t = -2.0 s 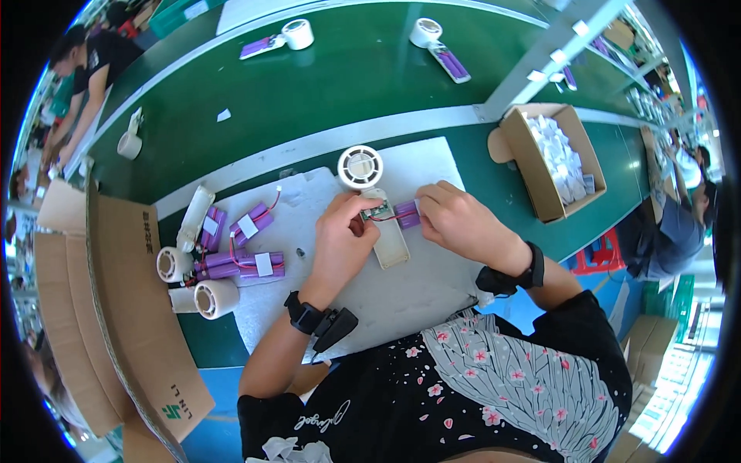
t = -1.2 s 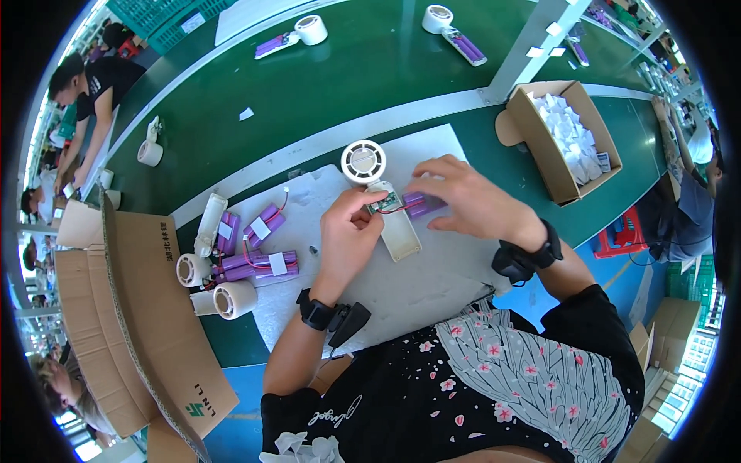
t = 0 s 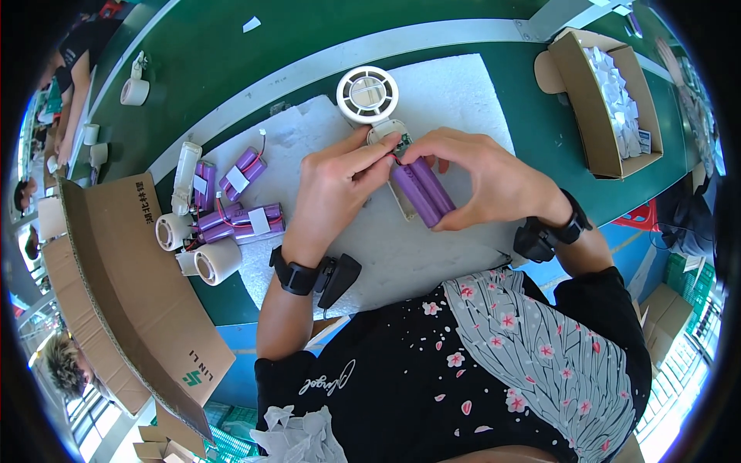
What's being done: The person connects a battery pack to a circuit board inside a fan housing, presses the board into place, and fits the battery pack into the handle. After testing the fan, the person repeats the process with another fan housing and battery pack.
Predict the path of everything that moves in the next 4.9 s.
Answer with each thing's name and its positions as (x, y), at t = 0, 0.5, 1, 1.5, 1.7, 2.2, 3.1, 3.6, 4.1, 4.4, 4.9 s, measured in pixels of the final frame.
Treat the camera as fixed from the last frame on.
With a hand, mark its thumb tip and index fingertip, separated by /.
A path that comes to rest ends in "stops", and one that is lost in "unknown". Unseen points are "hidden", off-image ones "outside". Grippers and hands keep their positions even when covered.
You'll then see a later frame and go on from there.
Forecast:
white fan housing: (384, 130) (389, 131) (395, 132) (398, 128) (400, 128) (403, 120) (428, 94) outside stops
purple battery pack: (423, 191) (415, 190) (416, 186) (418, 183) (420, 182) (422, 177) (440, 145) outside stops
white fan housing: (135, 86) (135, 86) (135, 86) (135, 86) (135, 86) (135, 86) (135, 86) (135, 86) (135, 86) (135, 86) (228, 0)
purple battery pack: (242, 175) (242, 175) (242, 175) (242, 175) (242, 175) (242, 175) (242, 175) (239, 178) (441, 130) (429, 113) (433, 116)
left hand: (385, 162)/(394, 133) (382, 164)/(395, 136) (391, 169)/(398, 136) (398, 183)/(400, 134) (395, 184)/(401, 134) (403, 181)/(397, 134) (405, 165)/(398, 115) (286, 127)/(276, 109) (441, 138)/(443, 98) (247, 7)/outside (236, 12)/(219, 2)
right hand: (445, 226)/(406, 163) (430, 219)/(410, 180) (432, 218)/(434, 196) (435, 215)/(436, 198) (433, 211)/(430, 190) (428, 207)/(400, 160) (429, 191)/(404, 147) (419, 123)/(414, 106) (409, 123)/(410, 103) (398, 116)/(401, 110) (401, 104)/(401, 105)

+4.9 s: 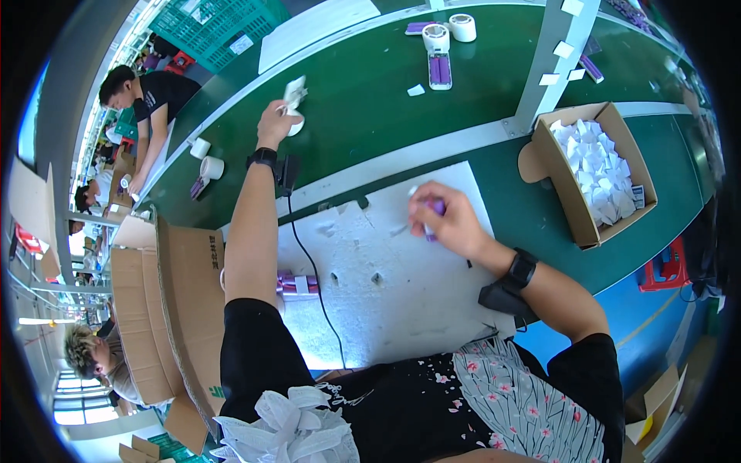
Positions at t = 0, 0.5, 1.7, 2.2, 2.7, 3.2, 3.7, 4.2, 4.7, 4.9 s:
white fan housing: (293, 106) (401, 233) stops
purple battery pack: (433, 215) (441, 216) (428, 251) (426, 251) (422, 258) (427, 245) hidden hidden hidden hidden
left hand: (300, 118)/(286, 105) (370, 215)/(389, 199) (405, 267)/(404, 245) (403, 258)/(404, 244) (397, 272)/(400, 257) (401, 266)/(397, 257) (396, 259)/(396, 254) (394, 263)/(397, 248) (389, 265)/(391, 237) (389, 265)/(390, 240)
right hand: (410, 207)/(412, 207) (418, 218)/(419, 210) (416, 255)/(412, 244) (415, 254)/(409, 243) (412, 261)/(406, 251) (421, 246)/(412, 235) (413, 259)/(410, 250) (414, 258)/(405, 249) (418, 264)/(409, 256) (418, 264)/(409, 257)

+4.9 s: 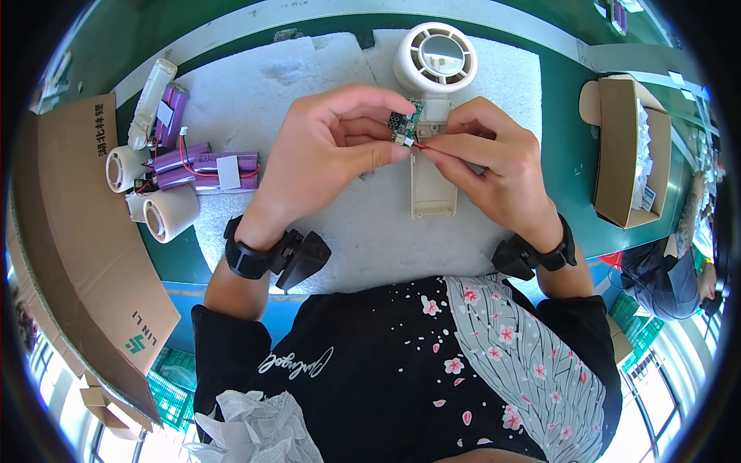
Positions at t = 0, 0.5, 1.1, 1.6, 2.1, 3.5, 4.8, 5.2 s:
white fan housing: (434, 109) (434, 109) (434, 109) (434, 109) (434, 109) (435, 110) (409, 94) (409, 94)
purple battery pack: hidden hidden (473, 151) (474, 147) (480, 155) (482, 149) (464, 131) (466, 131)
small green circuit board: (405, 124) (414, 125) (431, 124) (438, 122) (439, 132) (437, 138) (411, 116) (411, 115)
left hand: (402, 153)/(412, 112) (399, 152)/(424, 105) (405, 146)/(423, 107) (403, 140)/(419, 118) (404, 147)/(423, 122) (405, 139)/(444, 121) (394, 129)/(416, 108) (393, 129)/(418, 108)
right hand: (437, 158)/(431, 145) (437, 158)/(438, 149) (432, 144)/(438, 106) (433, 140)/(440, 103) (443, 145)/(451, 120) (449, 136)/(461, 118) (484, 143)/(486, 136) (490, 141)/(489, 133)

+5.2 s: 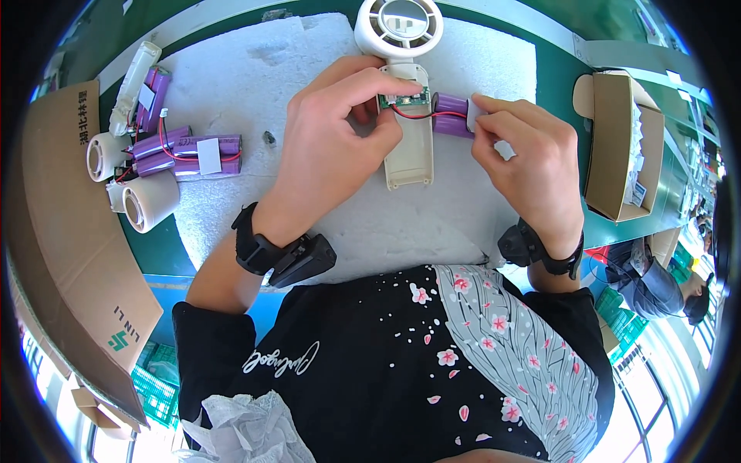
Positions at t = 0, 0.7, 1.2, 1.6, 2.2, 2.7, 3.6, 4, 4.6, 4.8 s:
white fan housing: (403, 76) (405, 78) (403, 75) (401, 75) (417, 71) (418, 77) (419, 81) stops
purple battery pack: (461, 116) (458, 117) (461, 119) (461, 119) (461, 119) (481, 175) (450, 177) (429, 166) (432, 159) (431, 155)
small green circuit board: (404, 98) (404, 99) (397, 99) (397, 101) (415, 100) (419, 106) (431, 110) (430, 109) hidden hidden
left hand: (385, 112)/(412, 91) (385, 111)/(412, 92) (383, 115)/(409, 90) (383, 115)/(410, 90) (387, 113)/(417, 89) (403, 122)/(426, 91) (405, 127)/(430, 100) stops
right hand: (484, 128)/(483, 120) (481, 130)/(482, 123) (532, 119)/(535, 113) (506, 129)/(513, 122) (615, 136)/(626, 121) (473, 182)/(447, 108) (455, 237)/(437, 136) (430, 207)/(425, 138) (440, 199)/(431, 157) (440, 195)/(438, 167)

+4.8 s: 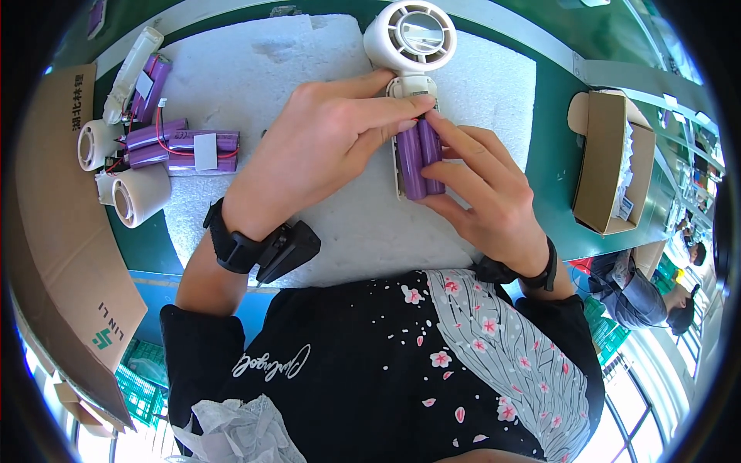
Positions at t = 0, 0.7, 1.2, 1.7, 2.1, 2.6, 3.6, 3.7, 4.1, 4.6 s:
white fan housing: (413, 87) (398, 87) (402, 73) outside outside outside outside outside hidden hidden
purple battery pack: (420, 159) (405, 147) (408, 127) (457, 22) outside outside outside outside hidden hidden
white fan housing: hidden hidden hidden hidden hidden hidden outside outside (417, 85) (430, 92)
purple battery pack: (204, 152) (204, 152) (204, 152) (204, 152) (200, 154) (481, 91) (485, 74) (499, 70) (465, 84) (451, 138)
small green circuit board: hidden hidden hidden hidden hidden hidden outside outside (366, 89) (381, 112)
left hand: (395, 125)/(429, 99) (399, 144)/(418, 88) (401, 137)/(423, 81) (385, 89)/(388, 28) (193, 96)/(176, 88) (485, 4)/outside outside outside (392, 119)/(390, 87) (388, 148)/(400, 102)
right hand: (430, 196)/(430, 167) (418, 180)/(415, 113) (418, 181)/(417, 115) (459, 67)/(474, 19) (444, 79)/(450, 47) (423, 102)/(442, 71) (427, 72)/(442, 65) (437, 61)/(447, 55) (418, 91)/(438, 68) (419, 134)/(441, 115)

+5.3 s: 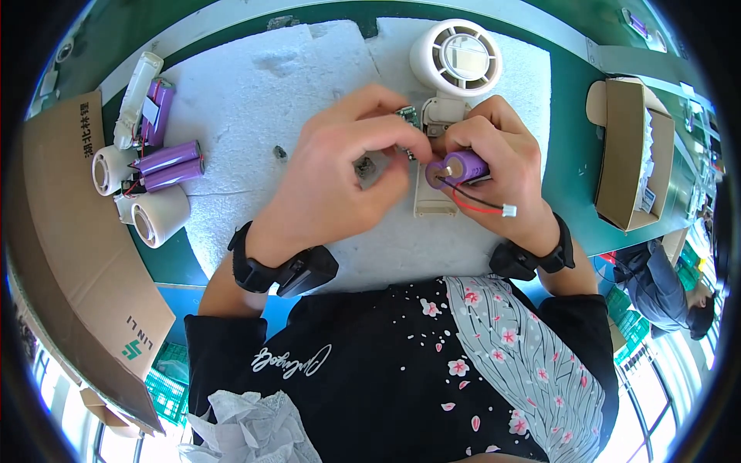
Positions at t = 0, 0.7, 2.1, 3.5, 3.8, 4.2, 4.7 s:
purple battery pack: (459, 169) (494, 151) (493, 177) (487, 184) (479, 180) (481, 177) (484, 173)
small green circuit board: (406, 130) (414, 134) (393, 137) (416, 128) (427, 135) (433, 133) (440, 131)
left hand: (388, 159)/(417, 149) (401, 165)/(425, 145) (409, 161)/(418, 137) (398, 158)/(423, 112) (390, 155)/(435, 116) (398, 154)/(428, 114) (395, 152)/(418, 125)
right hand: (433, 166)/(443, 146) (452, 165)/(461, 133) (449, 154)/(441, 139) (445, 164)/(438, 152) (449, 163)/(441, 137) (438, 156)/(443, 112) (435, 154)/(442, 110)

